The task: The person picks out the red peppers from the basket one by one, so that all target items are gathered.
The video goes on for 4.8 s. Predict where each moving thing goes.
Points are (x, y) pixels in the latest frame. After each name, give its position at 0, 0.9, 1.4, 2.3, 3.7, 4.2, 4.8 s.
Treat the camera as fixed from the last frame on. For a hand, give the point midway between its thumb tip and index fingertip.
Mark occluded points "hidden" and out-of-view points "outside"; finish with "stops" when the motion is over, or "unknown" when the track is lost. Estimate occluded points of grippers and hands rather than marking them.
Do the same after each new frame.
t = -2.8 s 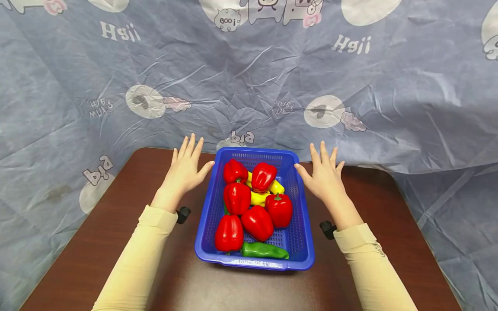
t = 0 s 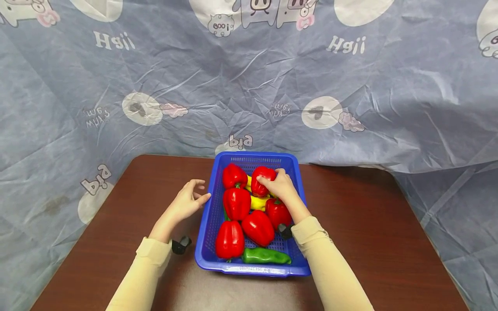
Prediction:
red bell pepper: (263, 181) (261, 181) (271, 173) (324, 175) (325, 192) stops
right hand: (274, 174) (274, 177) (283, 169) (340, 171) (334, 188) (333, 188) (334, 174)

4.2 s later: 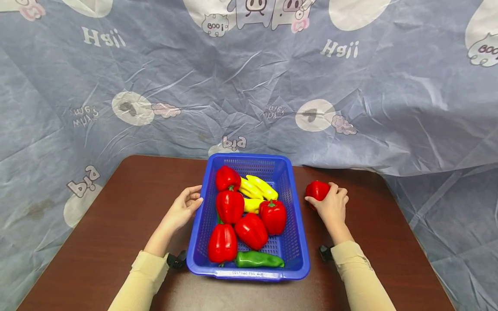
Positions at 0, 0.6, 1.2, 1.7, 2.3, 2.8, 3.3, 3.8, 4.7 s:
red bell pepper: (272, 218) (272, 218) (272, 218) (272, 218) (271, 217) (270, 218) (269, 214) (273, 201) (334, 181)
right hand: (326, 190) (327, 177) (295, 184) (276, 204) (268, 213) (269, 216) (268, 213) (276, 196) (343, 176)

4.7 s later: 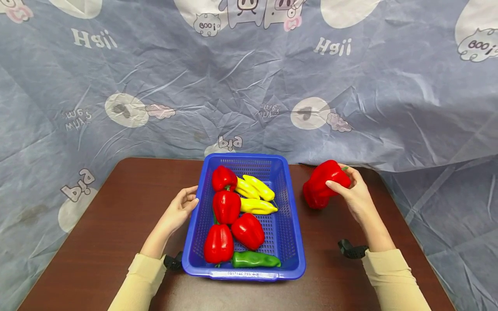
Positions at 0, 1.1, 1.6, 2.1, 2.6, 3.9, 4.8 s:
red bell pepper: (329, 179) (348, 198) (341, 198) stops
right hand: (338, 174) (359, 192) (353, 192) (349, 191) (351, 191) (309, 159) (246, 181)

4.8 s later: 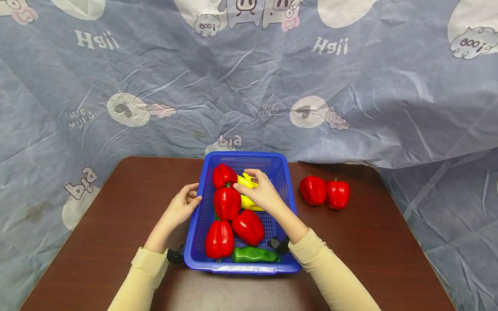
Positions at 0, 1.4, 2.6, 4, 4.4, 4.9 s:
red bell pepper: (227, 203) (226, 203) (260, 173) (319, 208) (319, 216) (318, 216)
right hand: (246, 178) (234, 197) (273, 167) (333, 205) (331, 212) (330, 210)

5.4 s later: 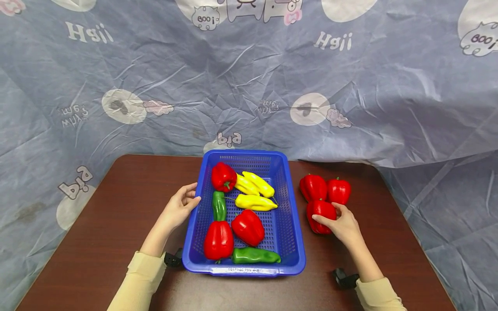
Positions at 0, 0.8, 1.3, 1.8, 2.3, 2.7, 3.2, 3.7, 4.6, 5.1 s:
right hand: (330, 210) (330, 209) (333, 194) (331, 172) (304, 159) (277, 165) (256, 181) (243, 205) (244, 222) (248, 211)

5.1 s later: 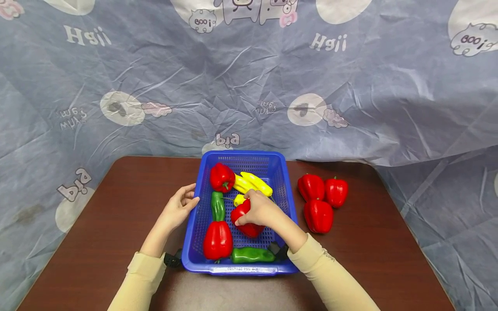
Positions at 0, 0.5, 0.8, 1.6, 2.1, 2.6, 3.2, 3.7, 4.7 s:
red bell pepper: (247, 219) (254, 192) (263, 181) (318, 174) (346, 190) (353, 207) (352, 221) (348, 225) (346, 224)
right hand: (246, 211) (259, 182) (272, 171) (333, 164) (362, 182) (366, 198) (363, 211) (358, 213) (354, 209)

